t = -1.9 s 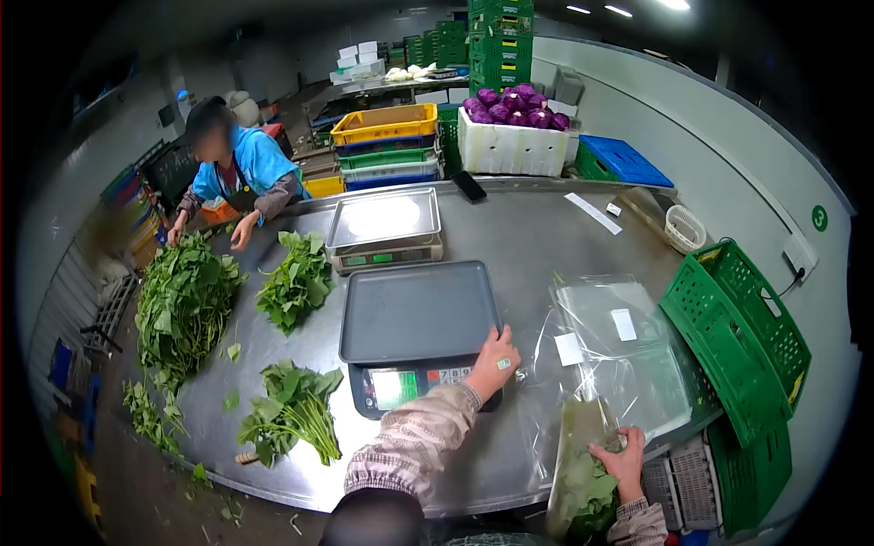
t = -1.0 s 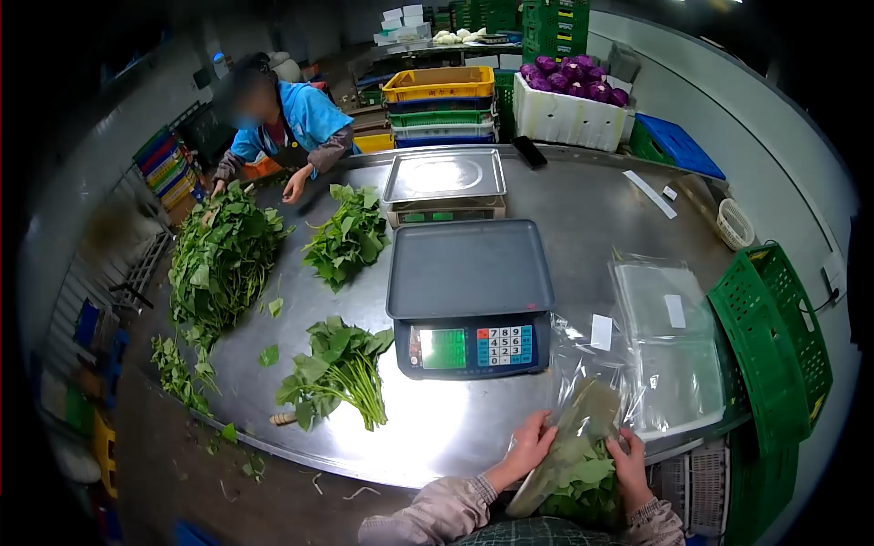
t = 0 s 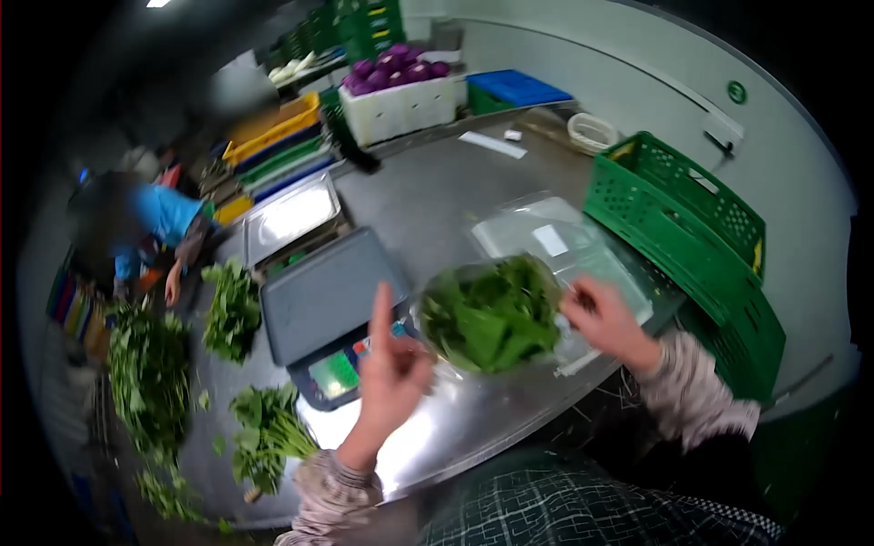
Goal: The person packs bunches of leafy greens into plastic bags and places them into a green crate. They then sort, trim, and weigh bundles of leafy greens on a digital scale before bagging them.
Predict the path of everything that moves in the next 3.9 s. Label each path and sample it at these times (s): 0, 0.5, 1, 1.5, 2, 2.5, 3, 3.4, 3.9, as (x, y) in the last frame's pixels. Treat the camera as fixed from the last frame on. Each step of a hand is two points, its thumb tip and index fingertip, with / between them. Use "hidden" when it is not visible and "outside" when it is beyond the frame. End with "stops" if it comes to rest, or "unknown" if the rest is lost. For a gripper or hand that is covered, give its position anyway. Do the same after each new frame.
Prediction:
clear plastic bag: (488, 321) (485, 317) (506, 314) (515, 308) (509, 313) (535, 355) (519, 341) (527, 334) (524, 383)
bunch of leafy greens: (489, 317) (485, 307) (490, 301) (505, 303) (509, 294) (540, 349) (516, 355) (515, 303) (512, 355)
translucent tan plastic sheet: (485, 325) (472, 328) (513, 303) (509, 304) (501, 294) (552, 123) (541, 178) stops
left hand: (424, 362)/(381, 291) (390, 309)/(372, 258) (475, 367)/(472, 361) (481, 371)/(496, 361) (500, 370)/(508, 360) (543, 351)/(523, 348) (483, 281)/(472, 285) (490, 466)/(475, 438) (435, 361)/(426, 366)
right hand: (566, 304)/(575, 308) (596, 258)/(591, 246) (508, 343)/(508, 326) (534, 346)/(545, 334) (553, 319)/(555, 316) (732, 62)/(719, 60) (625, 303)/(629, 281) (670, 375)/(662, 369) (600, 476)/(601, 471)

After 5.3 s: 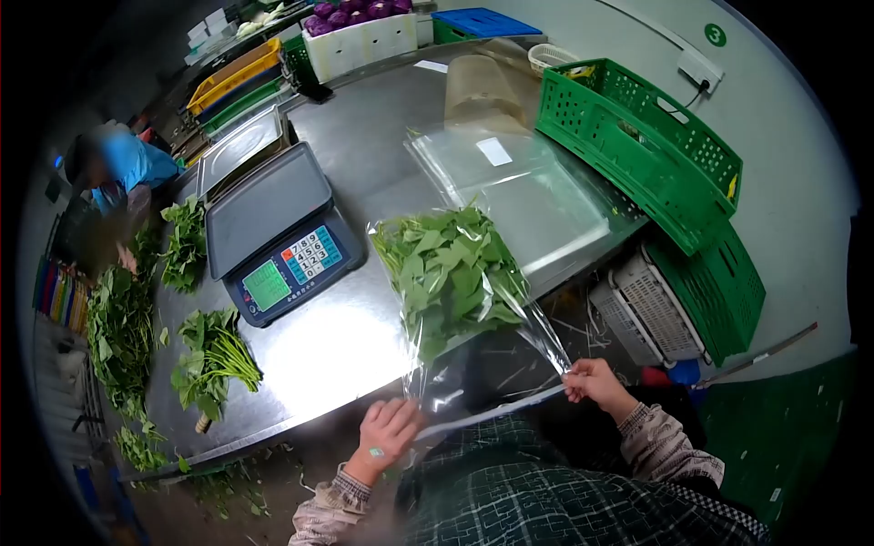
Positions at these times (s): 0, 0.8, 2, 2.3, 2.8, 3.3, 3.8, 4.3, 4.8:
clear plastic bag: (464, 307) (469, 318) (460, 321) (454, 310) (432, 289) (424, 316) (373, 300) (400, 363) (578, 199)
bunch of leafy greens: (448, 273) (453, 287) (447, 285) (448, 284) (429, 283) (421, 311) (375, 304) (400, 363) (578, 199)
left hand: (417, 424)/(417, 418) (424, 439)/(424, 432) (390, 426)/(385, 402) (412, 379)/(421, 361) (348, 346)/(374, 365) (365, 370)/(375, 386) (298, 344)/(310, 323) (321, 402)/(357, 386) unknown
right hand: (565, 377)/(568, 381) (451, 464)/(456, 457) (604, 440)/(605, 420) (534, 330)/(530, 322) (507, 271)/(509, 260) (486, 287)/(492, 277) (450, 256)/(447, 246) (446, 321)/(441, 303) unknown

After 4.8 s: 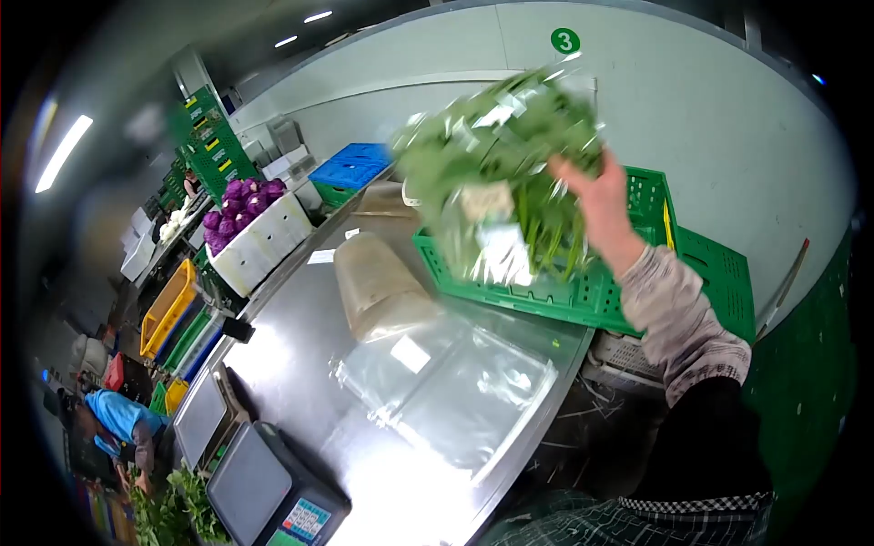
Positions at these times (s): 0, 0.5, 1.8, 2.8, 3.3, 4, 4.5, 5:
clear plastic bag: (497, 408) (544, 240) hidden hidden hidden hidden hidden hidden
bunch of leafy greens: (497, 408) (544, 240) hidden hidden hidden hidden hidden hidden
translucent tan plastic sheet: (380, 287) (380, 287) (370, 410) (374, 419) stops
bunch of leafy greens: (200, 504) (200, 504) (200, 504) (200, 504) (201, 500) outside outside outside

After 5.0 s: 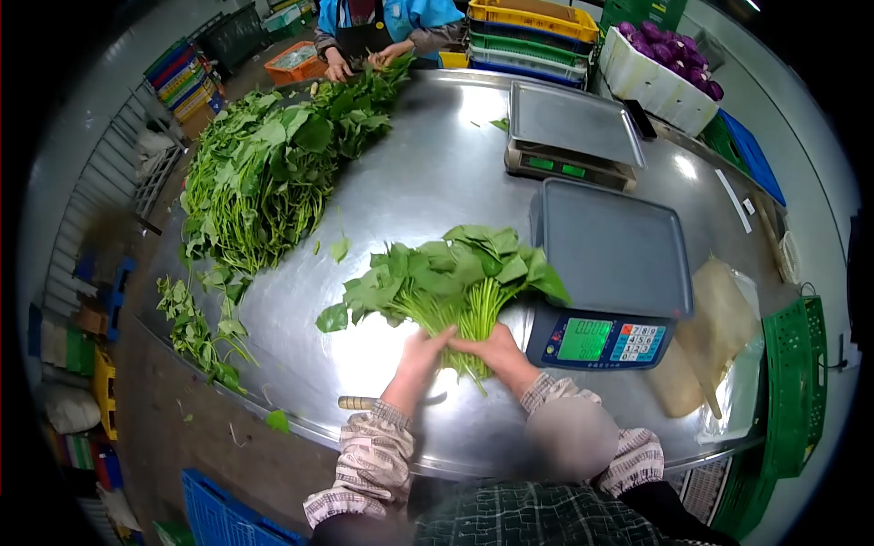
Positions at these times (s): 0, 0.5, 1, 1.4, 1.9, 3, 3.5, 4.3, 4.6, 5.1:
bunch of leafy greens: (492, 289) (516, 378) (527, 408) (695, 198) (657, 227) (619, 223) stops
bunch of leafy greens: (410, 293) (438, 394) (445, 423) (601, 171) (584, 213) (599, 224) stops
small curved knife with wooden handle: (382, 403) (382, 403) (382, 403) (382, 403) (382, 403) (382, 403) (416, 369) (399, 371) (393, 374) (379, 371)
small pile of leaf scraps: (202, 330) (202, 330) (202, 330) (202, 330) (202, 330) (202, 330) (202, 330) (190, 313) (151, 299) (151, 299)
left hand: (450, 325)/(447, 325) (481, 451)/(484, 448) (495, 492)/(497, 473) (643, 274)/(642, 269) (603, 258)/(590, 251) (449, 496)/(443, 499) (359, 411)/(345, 398) (214, 298)/(210, 291) (243, 301)/(239, 284) (271, 398)/(274, 385)
right hand: (455, 341)/(459, 327) (487, 453)/(488, 428) (503, 489)/(497, 446) (650, 276)/(646, 249) (640, 262)/(646, 254) (440, 443)/(433, 423) (402, 380)/(391, 365) (383, 380)/(388, 359) stops

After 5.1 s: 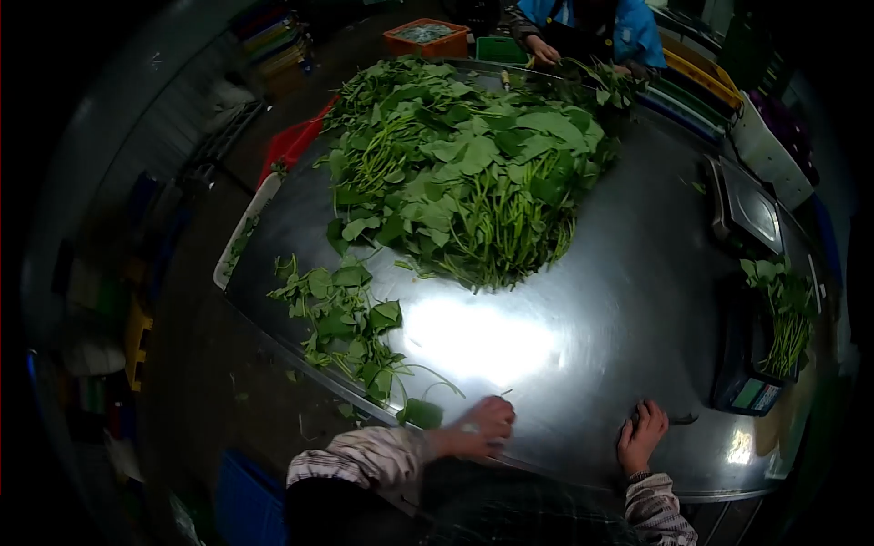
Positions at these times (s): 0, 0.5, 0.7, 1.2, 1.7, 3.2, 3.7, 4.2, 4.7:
small curved knife with wooden handle: (661, 419) (618, 432) (597, 428) (582, 429) stops
handful of leafy stems: hidden hidden (485, 228) (502, 213) (505, 203) (466, 181) (480, 196) (492, 243) (499, 341)
leafy sprig: hidden hidden hidden hidden hidden hidden hidden (533, 299) (584, 358)
left hand: (499, 444)/(504, 429) (371, 254)/(364, 250) (473, 239)/(457, 238) (490, 234)/(473, 234) (495, 227)/(485, 225) (491, 218)/(476, 210) (510, 239)/(500, 224) (498, 261)/(482, 245) (505, 386)/(492, 369)
right hand: (632, 424)/(642, 406) (577, 451)/(586, 432) (550, 425)/(561, 404) (533, 248)/(537, 240) (528, 248)/(533, 242) (540, 215)/(549, 219) (529, 225)/(539, 232) (517, 328)/(519, 326) (517, 371)/(520, 367)

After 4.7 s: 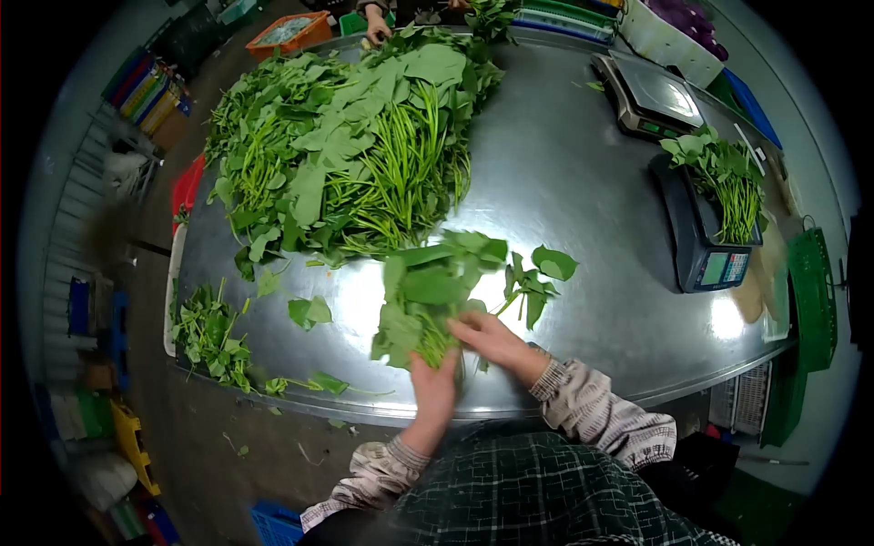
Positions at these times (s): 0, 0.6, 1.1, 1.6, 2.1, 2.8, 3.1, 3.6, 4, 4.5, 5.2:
small curved knife with wooden handle: (547, 361) (547, 361) (547, 361) (547, 361) (547, 361) (547, 361) (549, 361) (551, 362) (566, 374) (597, 329) (492, 360)
handful of leafy stems: (426, 303) (428, 320) (415, 344) (398, 403) (364, 384) (367, 371) (418, 347) (411, 370) (434, 371) (415, 380) (439, 379)
leafy sprig: (526, 287) (526, 287) (526, 287) (526, 287) (526, 287) (518, 285) (443, 327) hidden hidden hidden hidden
left hand: (449, 346)/(431, 334) (463, 369)/(443, 346) (458, 397)/(452, 370) (419, 408)/(421, 383) (356, 363)/(345, 350) (360, 358)/(353, 348) (403, 323)/(395, 315) (421, 350)/(418, 337) (440, 348)/(439, 340) (425, 355)/(422, 346) (453, 356)/(453, 346)
right hand: (455, 327)/(460, 321) (449, 363)/(456, 350) (456, 376)/(453, 356) (445, 417)/(443, 397) (433, 353)/(438, 353) (509, 317)/(507, 314) (457, 328)/(457, 322) (543, 373)/(548, 355) (571, 383)/(577, 366) (595, 318)/(606, 301) (495, 368)/(496, 346)

